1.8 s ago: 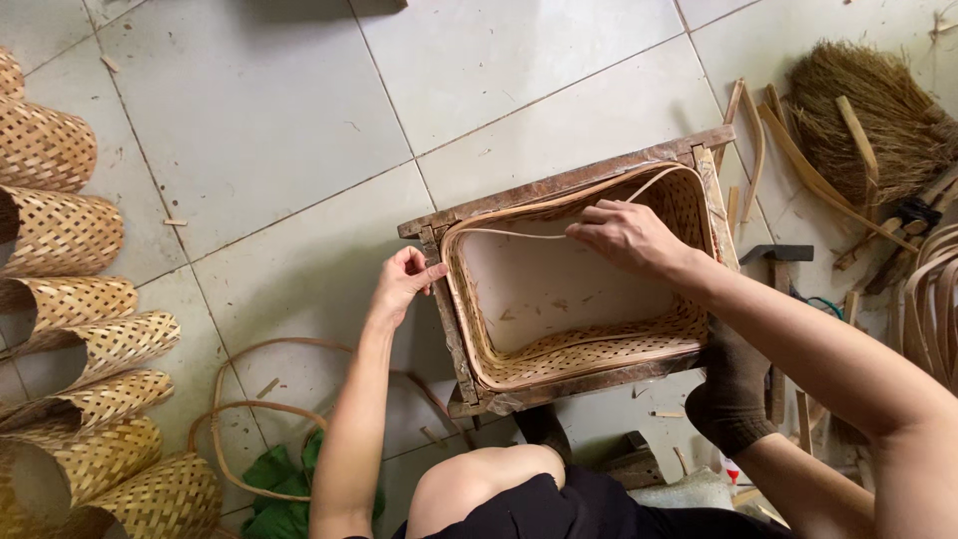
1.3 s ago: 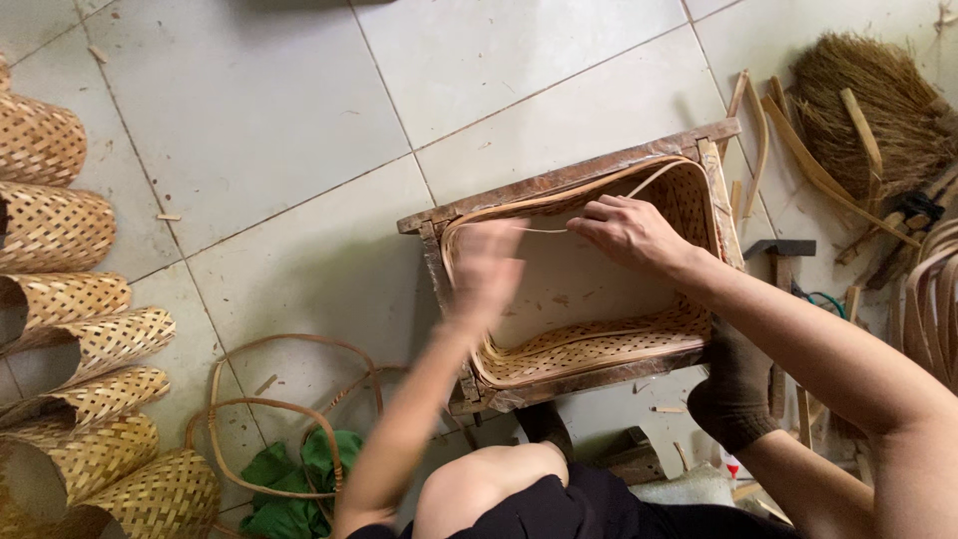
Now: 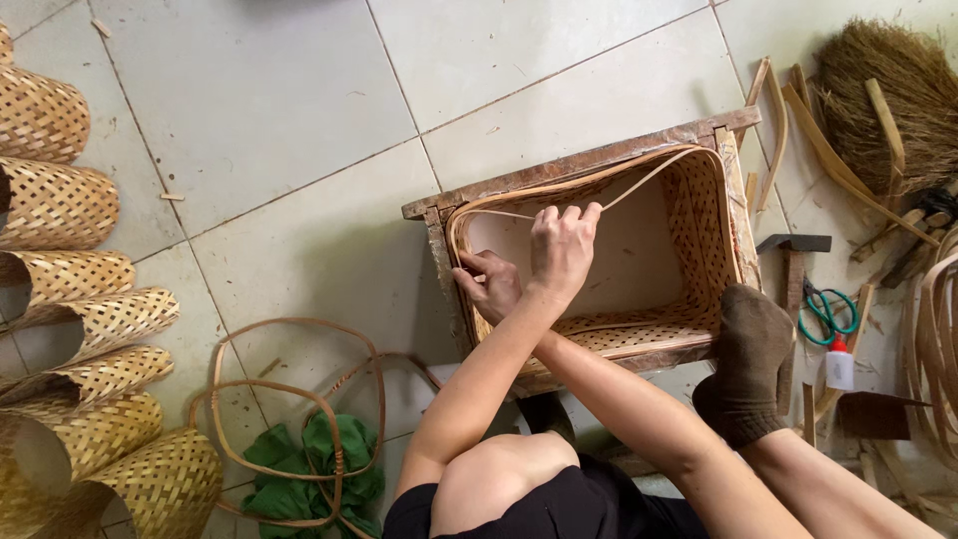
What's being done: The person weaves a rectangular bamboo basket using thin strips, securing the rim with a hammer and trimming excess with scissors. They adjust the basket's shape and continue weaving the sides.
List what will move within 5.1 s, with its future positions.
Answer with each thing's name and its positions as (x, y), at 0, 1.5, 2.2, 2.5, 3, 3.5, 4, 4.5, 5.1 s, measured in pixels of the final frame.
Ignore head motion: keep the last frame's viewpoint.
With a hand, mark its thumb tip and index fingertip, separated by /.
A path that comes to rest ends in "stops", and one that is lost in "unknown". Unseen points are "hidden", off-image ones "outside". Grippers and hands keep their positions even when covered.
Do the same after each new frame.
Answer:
thin bamboo rim strip: (566, 219) (561, 210) (557, 211) (547, 209) (555, 205) (565, 214) stops
left hand: (584, 217)/(588, 214) (572, 207)/(583, 199) (575, 203)/(577, 208) (582, 208)/(569, 213) (585, 207)/(574, 205) (610, 206)/(569, 144) (612, 199)/(569, 152) stops
right hand: (457, 270)/(460, 254) (718, 236)/(736, 217) (715, 212)/(719, 217) (723, 226)/(735, 215) (774, 343)/(723, 304) (591, 363)/(599, 349) (574, 368)/(583, 349) (572, 321)/(565, 309) (600, 345)/(596, 342)

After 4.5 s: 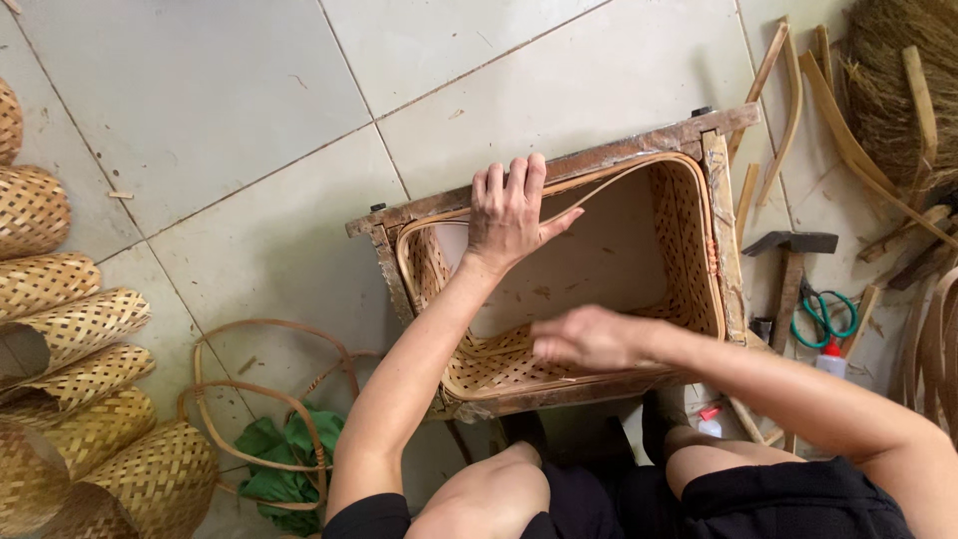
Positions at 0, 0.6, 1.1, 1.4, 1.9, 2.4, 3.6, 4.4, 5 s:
left hand: (580, 208)/(532, 156) (581, 208)/(533, 156) (580, 208)/(531, 156) (581, 208)/(532, 158) (579, 208)/(532, 158) (578, 206)/(531, 157) (412, 217)/(396, 217) (408, 258)/(383, 260) (439, 350)/(414, 325)
right hand: (533, 351)/(531, 328) (562, 377)/(561, 368) (556, 377)/(555, 370) (579, 380)/(573, 371) (599, 397)/(576, 385) (533, 388)/(543, 372) (546, 240)/(527, 213) (533, 223)/(518, 208) (424, 323)/(434, 304)

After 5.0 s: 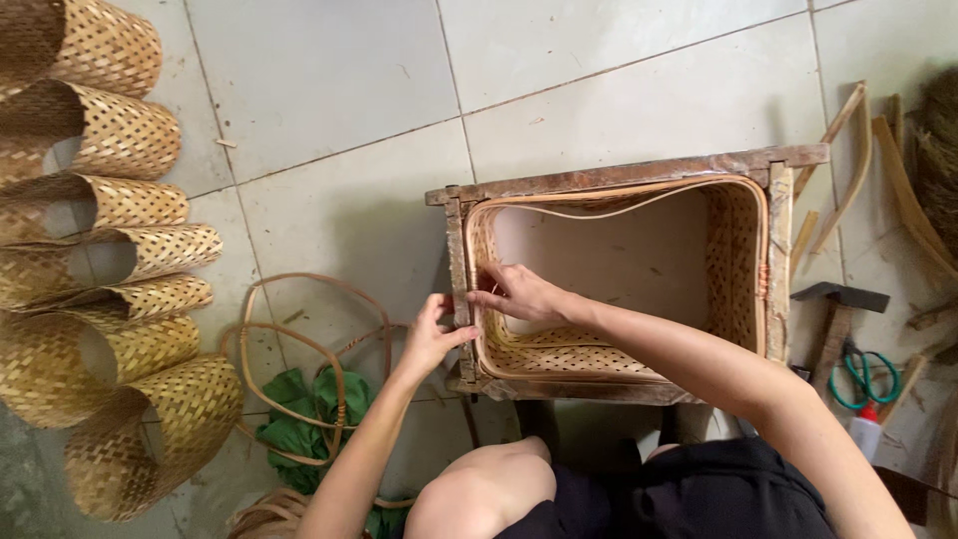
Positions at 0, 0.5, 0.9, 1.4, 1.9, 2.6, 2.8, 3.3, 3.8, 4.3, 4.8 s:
rectangular woven bamboo basket in wooden frame: (615, 279) (616, 280) (617, 279) (611, 283) (605, 278) (606, 281) (604, 281) (589, 277) (593, 276) (601, 284) (605, 283)
green-handled scissors: (859, 370) (859, 370) (859, 370) (859, 370) (859, 370) (859, 370) (859, 370) (859, 370) (876, 377) (786, 250) (731, 193)
left hand: (478, 328)/(459, 302) (477, 328)/(456, 298) (473, 327)/(459, 301) (481, 347)/(492, 336) (489, 369)/(485, 367) (618, 214)/(595, 149) (619, 219)/(588, 163) (582, 220)/(603, 198) (576, 218)/(598, 203) (587, 223)/(603, 212) (593, 230)/(605, 220)
right hand: (473, 296)/(483, 283) (490, 354)/(487, 340) (486, 361)/(482, 352) (599, 260)/(590, 251) (618, 377)/(608, 366) (599, 376)/(604, 357) (567, 381)/(578, 368) (879, 275)/(873, 277) (861, 384)/(889, 377) (775, 266)/(808, 236) (729, 208)/(745, 150)

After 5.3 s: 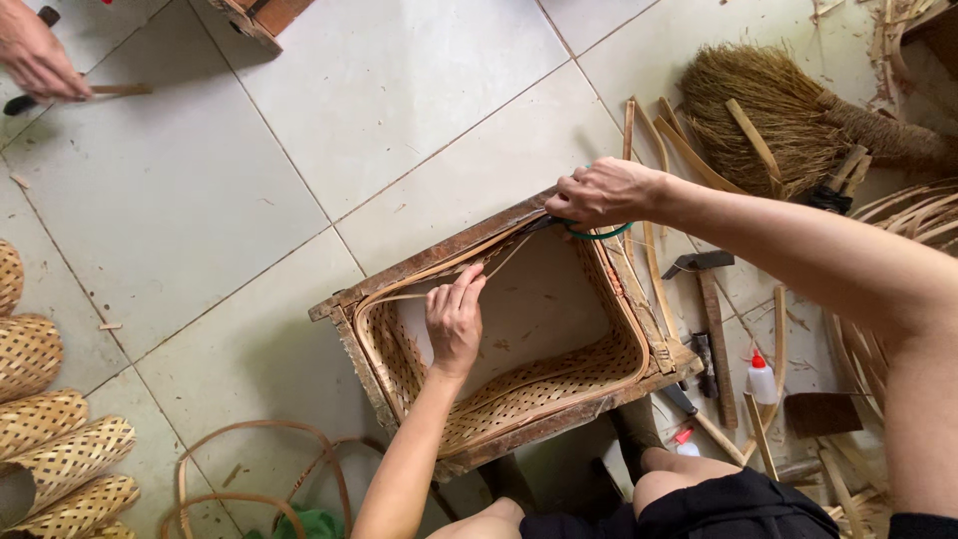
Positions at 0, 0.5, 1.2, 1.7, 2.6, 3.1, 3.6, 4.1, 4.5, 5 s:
green-handled scissors: (566, 222) (553, 223) (534, 229) (533, 228) (526, 234) (514, 243) (508, 248) (504, 249) (494, 254) (485, 258)
left hand: (471, 289)/(478, 277) (471, 289)/(479, 277) (471, 288)/(478, 275) (470, 292)/(478, 277) (472, 295)/(481, 280) (477, 298)/(481, 279) (485, 310)/(483, 291) (490, 303)/(484, 299) (500, 316)/(485, 318) (503, 320)/(485, 322)
right hand: (565, 231)/(559, 194) (547, 206)/(549, 193) (530, 225)/(533, 207) (532, 223)/(532, 209) (526, 235)/(528, 211) (509, 235)/(510, 223) (514, 251)/(508, 217) (518, 246)/(515, 221) (509, 261)/(505, 227) (496, 255)/(493, 235)

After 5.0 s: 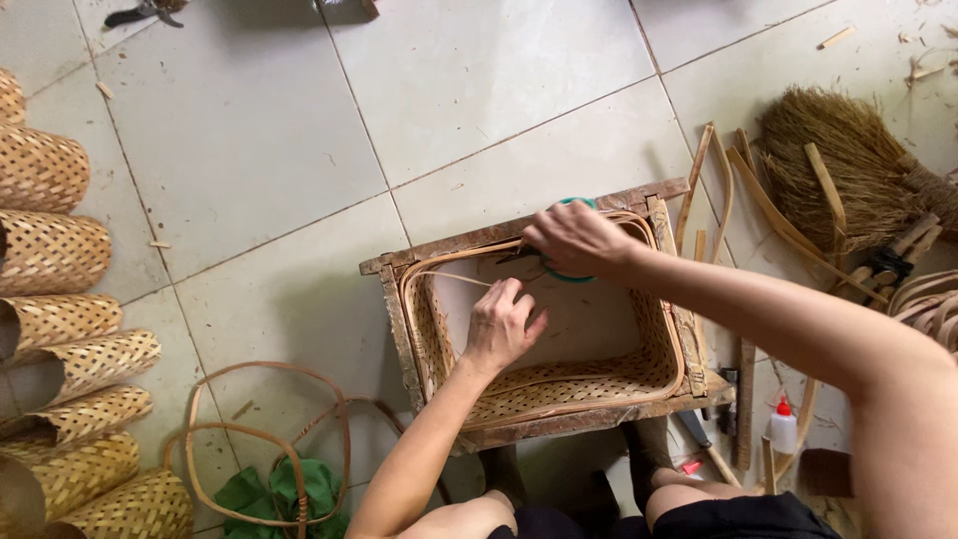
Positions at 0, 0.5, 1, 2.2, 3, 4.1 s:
thin bamboo rim strip: (509, 286) (509, 286) (509, 285) (507, 289) (506, 285) (514, 258)
green-handled scissors: (539, 247) (529, 252) (520, 252) (503, 257) (496, 255) (742, 231)
left hand: (544, 311)/(525, 310) (548, 312)/(525, 311) (552, 316)/(525, 313) (555, 317)/(529, 319) (547, 312)/(524, 316) (536, 257)/(519, 229)
right hand: (547, 248)/(549, 228) (533, 250)/(538, 233) (526, 248)/(525, 232) (493, 255)/(502, 241) (496, 242)/(493, 238) (641, 237)/(630, 208)

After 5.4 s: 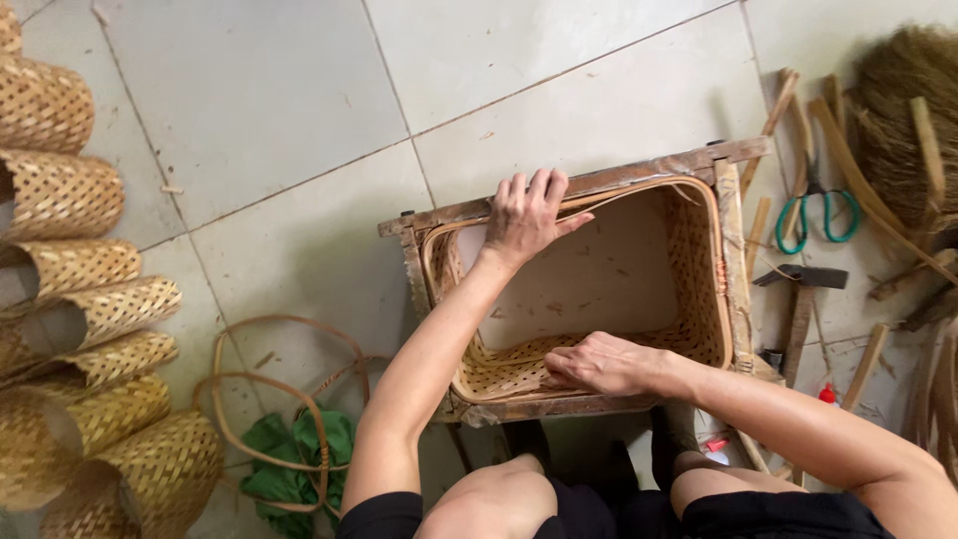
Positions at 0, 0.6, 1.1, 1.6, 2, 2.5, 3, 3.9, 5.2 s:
rectangular woven bamboo basket in wooden frame: (575, 292) (576, 294) (582, 290) (589, 288) (574, 296) (561, 287) (492, 207) (547, 300) (546, 296)
knife with wooden handle: (744, 439) (744, 439) (744, 439) (744, 439) (744, 439) (744, 439) (771, 410) (813, 366) (456, 36)
left hand: (591, 216)/(551, 176) (579, 234)/(557, 183) (448, 357)/(432, 332) (457, 358)/(429, 334) (518, 399)/(492, 362) (550, 410)/(564, 359) (553, 358)/(564, 297) (528, 304)/(535, 285) (431, 224)/(443, 184)
right hand: (556, 379)/(565, 369) (579, 389)/(569, 352) (480, 334)/(479, 325) (443, 340)/(453, 316) (603, 321)/(594, 300) (773, 364)/(742, 338) (717, 341)/(715, 311) (797, 339)/(805, 327) (455, 143)/(481, 127)

